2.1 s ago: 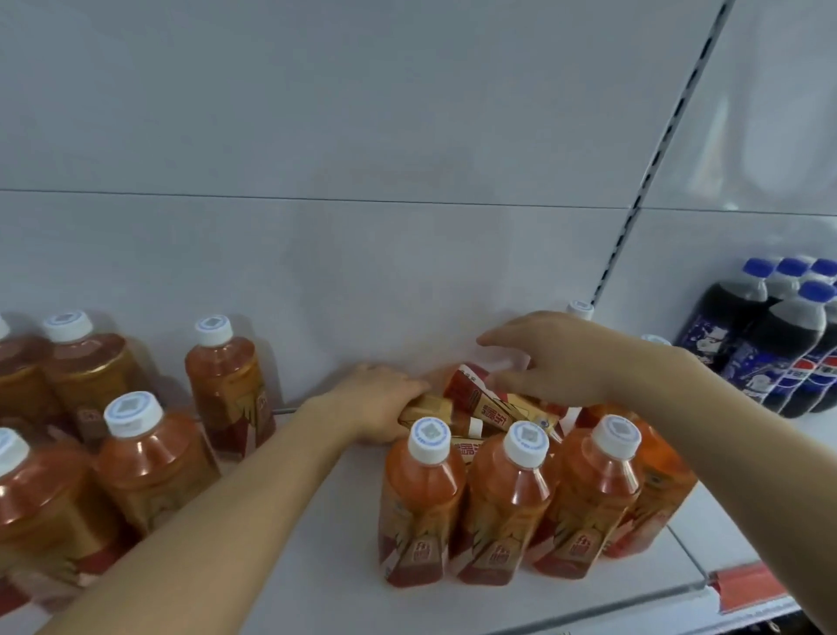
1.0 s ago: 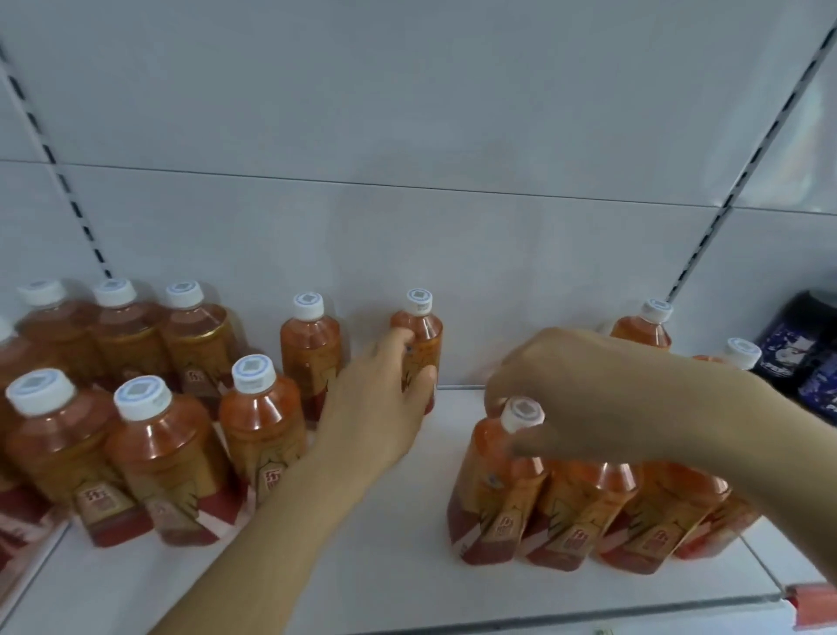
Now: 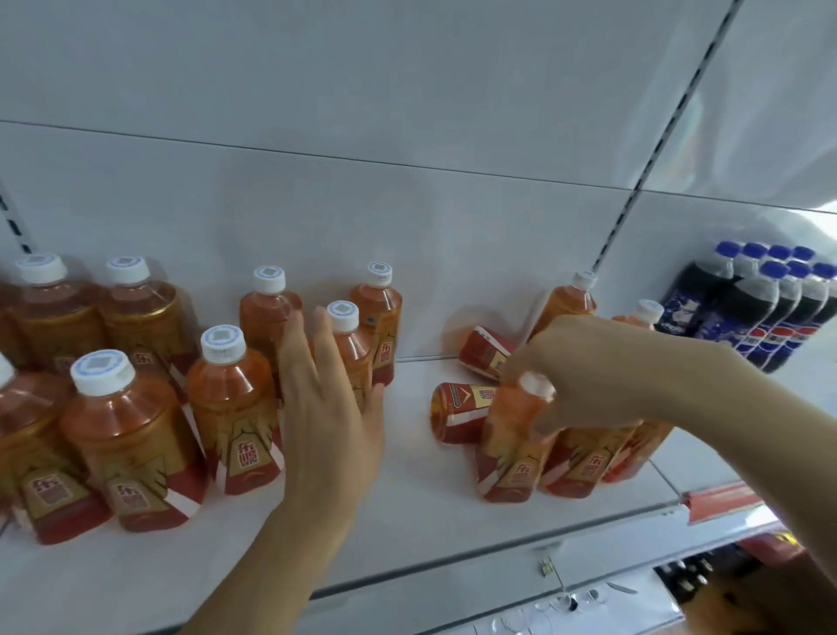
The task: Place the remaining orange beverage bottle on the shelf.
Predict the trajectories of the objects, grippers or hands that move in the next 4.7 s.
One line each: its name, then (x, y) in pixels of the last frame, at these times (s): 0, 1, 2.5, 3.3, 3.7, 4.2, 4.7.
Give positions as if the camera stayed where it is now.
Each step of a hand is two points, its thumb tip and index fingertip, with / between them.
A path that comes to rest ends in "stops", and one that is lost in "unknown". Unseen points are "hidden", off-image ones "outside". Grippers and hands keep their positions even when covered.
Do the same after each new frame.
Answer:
orange beverage bottle: (348, 356) (327, 343) stops
orange beverage bottle: (515, 441) (343, 417) (359, 426) stops
orange beverage bottle: (464, 412) (464, 412) (433, 366) (437, 361) (439, 358) (457, 356) (457, 356)
orange beverage bottle: (489, 354) (489, 354) (500, 375) (479, 345) (477, 340) (495, 300) (495, 300)
left hand: (375, 385)/(315, 317) (481, 404)/(454, 345) (482, 384)/(423, 332) (481, 395)/(412, 342) (465, 399)/(411, 342) (494, 402)/(456, 342) (383, 434)/(349, 364)
right hand: (505, 435)/(492, 396) (494, 372)/(469, 322) (508, 404)/(517, 373) (469, 340)/(453, 303) (481, 335)/(456, 298) (483, 304)/(453, 257) (419, 341)/(394, 260)

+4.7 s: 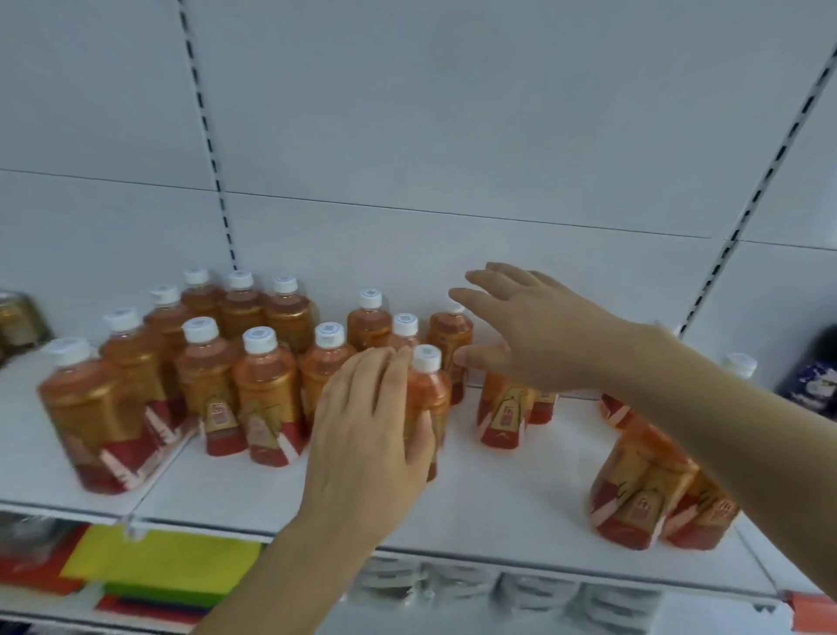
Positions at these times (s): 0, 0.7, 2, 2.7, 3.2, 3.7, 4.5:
orange beverage bottle: (426, 406) (426, 406) (426, 406) (406, 423) (328, 415) (228, 410) (220, 395)
orange beverage bottle: (327, 371) (327, 371) (327, 371) (319, 400) (257, 412) (178, 409) (160, 401)
orange beverage bottle: (269, 399) (257, 404) (250, 360) (250, 318) stops
orange beverage bottle: (212, 388) (195, 398) (197, 357) (203, 310) stops
left hand: (417, 416)/(400, 358) (216, 363)/(224, 314) (224, 334)/(241, 302) (349, 370)/(362, 331) (273, 393)/(298, 332) (195, 389)/(225, 331) (201, 378)/(233, 313)
right hand: (454, 347)/(450, 286) (250, 394)/(258, 322) (259, 354)/(267, 293) (413, 418)/(406, 358) (318, 405)/(327, 347) (236, 410)/(236, 322) (227, 399)/(248, 308)

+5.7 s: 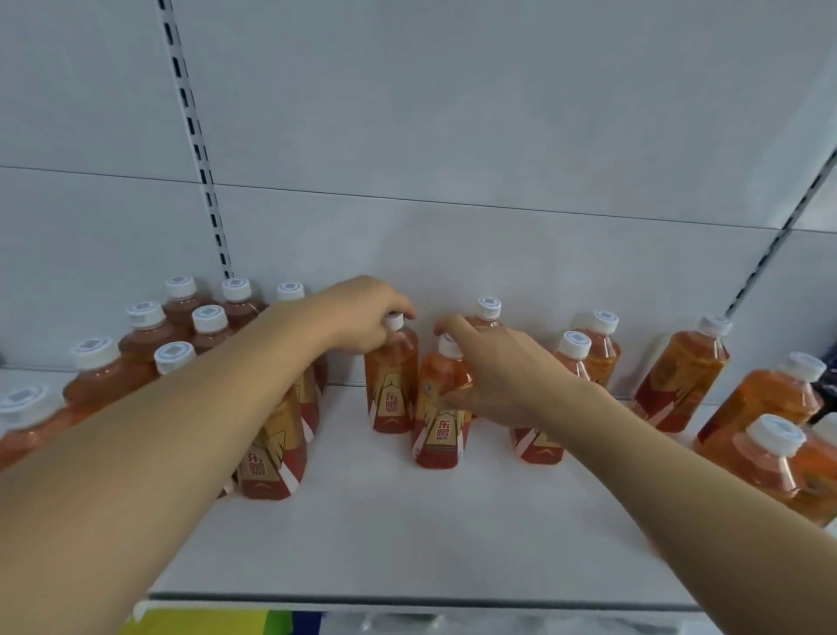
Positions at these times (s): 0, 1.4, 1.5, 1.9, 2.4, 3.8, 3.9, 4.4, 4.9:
orange beverage bottle: (487, 323) (487, 323) (487, 323) (487, 323) (487, 323) (479, 366) (478, 366) (408, 373) (365, 364)
orange beverage bottle: (442, 406) (220, 536) (191, 535) (173, 519) (177, 517) (271, 496) stops
orange beverage bottle: (552, 399) (552, 399) (552, 399) (552, 399) (552, 399) (547, 405) (544, 401) (459, 377) (410, 362)
orange beverage bottle: (391, 374) (190, 514) (169, 511) (153, 504) (154, 504) hidden hidden (118, 432) (118, 432)
left hand: (397, 336)/(413, 317) (211, 441)/(236, 413) (185, 435)/(191, 423) (171, 431)/(185, 411) (172, 499)/(201, 375) (500, 362)/(485, 297) (494, 363)/(487, 307) (414, 363)/(415, 306) (365, 343)/(366, 296)
right hand: (440, 401)/(439, 333) (275, 499)/(279, 388) (256, 497)/(262, 388) (243, 489)/(250, 388) (248, 519)/(250, 389) (550, 403)/(543, 333) (548, 400)/(542, 332) (457, 374)/(452, 304) (417, 353)/(407, 289)

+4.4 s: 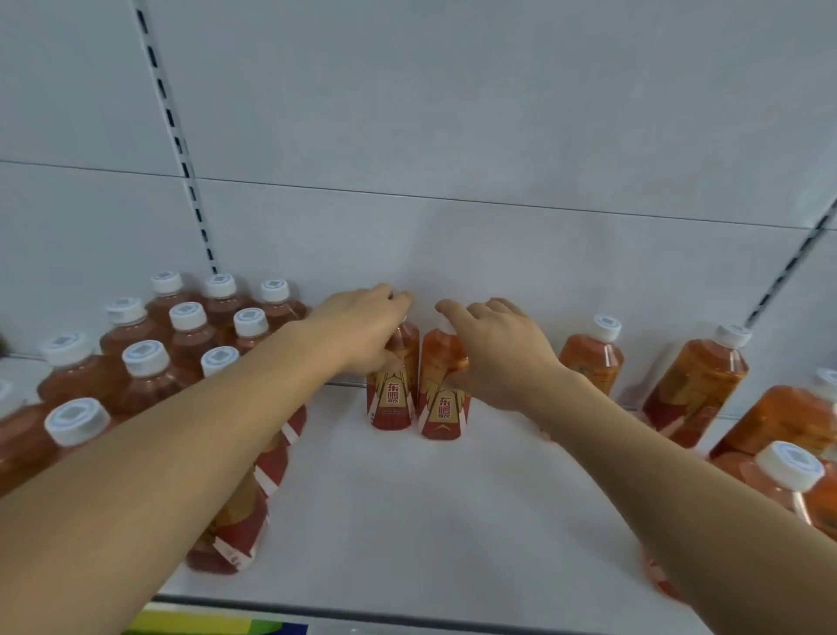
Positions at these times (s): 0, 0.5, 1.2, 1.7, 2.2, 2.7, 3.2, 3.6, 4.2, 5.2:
orange beverage bottle: (392, 376) (348, 366) (331, 362) (333, 310) stops
orange beverage bottle: (445, 382) (397, 364) (380, 361) (389, 324) stops
orange beverage bottle: (588, 364) (588, 364) (588, 364) (588, 364) (578, 386) (575, 398) (435, 431) (346, 424) (317, 401) (319, 361)
orange beverage bottle: (758, 495) (758, 495) (758, 495) (758, 495) (711, 532) (693, 505) (516, 445) (406, 424) (374, 396) (378, 365)
left hand: (401, 365)/(405, 305) (352, 343)/(355, 294) (338, 345)/(342, 298) (478, 319)/(467, 267) (612, 366)/(594, 309) (585, 393)/(582, 339) (449, 412)/(459, 322) (356, 405)/(363, 332) (328, 378)/(333, 322) (609, 392)/(584, 337)
right hand: (445, 378)/(442, 304) (406, 354)/(398, 288) (386, 350)/(384, 284) (473, 340)/(494, 278) (720, 528)/(703, 423) (703, 499)/(667, 403) (523, 440)/(502, 349) (413, 412)/(400, 330) (380, 387)/(373, 317) (660, 399)/(656, 340)

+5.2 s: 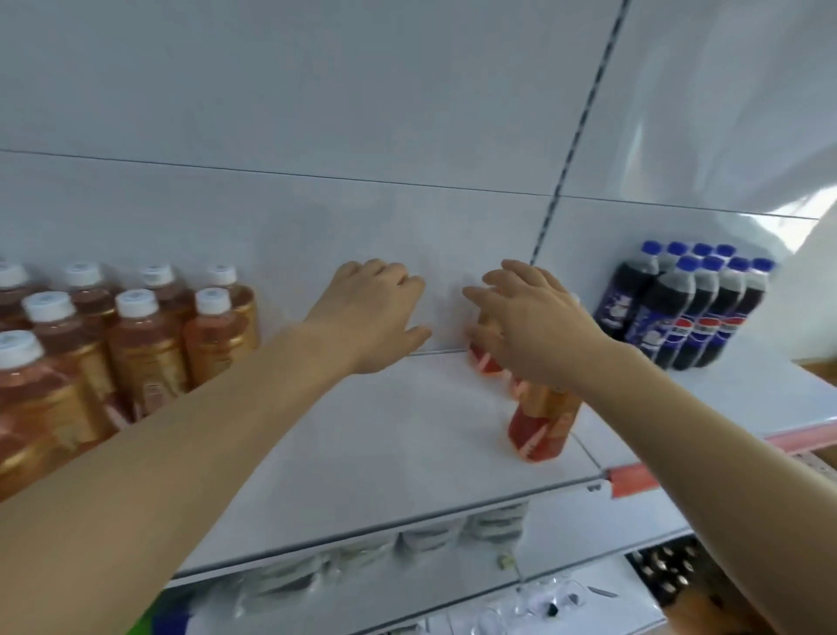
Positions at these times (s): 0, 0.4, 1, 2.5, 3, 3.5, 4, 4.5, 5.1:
orange beverage bottle: (545, 419) (577, 401) (532, 401) (156, 443) (142, 435) (143, 410) stops
orange beverage bottle: (561, 333) (562, 333) (552, 362) (229, 420) (214, 414) (212, 395) stops
orange beverage bottle: (485, 354) (485, 354) (485, 354) (485, 354) (485, 354) (485, 354) (498, 339) (508, 328) (405, 425)
left hand: (432, 326)/(414, 288) (608, 379)/(578, 314) (544, 382)/(527, 322) (169, 421)/(171, 319) (158, 412)/(164, 316) (240, 369)/(219, 269) (418, 356)/(401, 294) (430, 351)/(404, 301) (352, 405)/(315, 319)
right hand: (467, 325)/(465, 283) (583, 325)/(565, 286) (555, 319)/(536, 299) (249, 419)/(222, 330) (238, 412)/(219, 320) (246, 396)/(264, 299) (490, 353)/(497, 285) (508, 339)/(494, 275) (405, 430)/(387, 330)

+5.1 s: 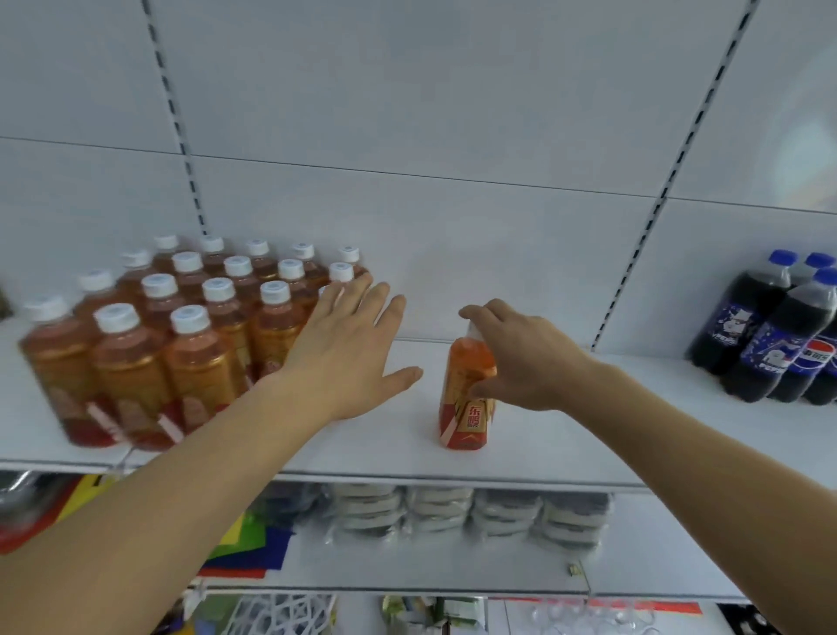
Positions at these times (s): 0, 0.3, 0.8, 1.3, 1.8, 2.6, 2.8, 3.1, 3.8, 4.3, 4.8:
orange beverage bottle: (467, 390) (352, 415) (263, 399) stops
left hand: (423, 364)/(401, 291) (298, 405)/(271, 305) (231, 403)/(204, 289) (217, 398)/(210, 304) (237, 369)/(222, 292) (346, 309)/(337, 264) (348, 316)/(342, 270) (341, 319)/(344, 268) (346, 326)/(348, 266) (344, 332)/(349, 262) (305, 311)/(296, 254)
right hand: (467, 396)/(460, 308) (350, 414)/(347, 314) (263, 396)/(259, 318) (256, 392)/(255, 308) (249, 401)/(264, 299) (367, 346)/(388, 312) (372, 360)/(380, 320) (358, 376)/(357, 318) (353, 386)/(378, 310) (348, 387)/(350, 303) (334, 336)/(338, 264)

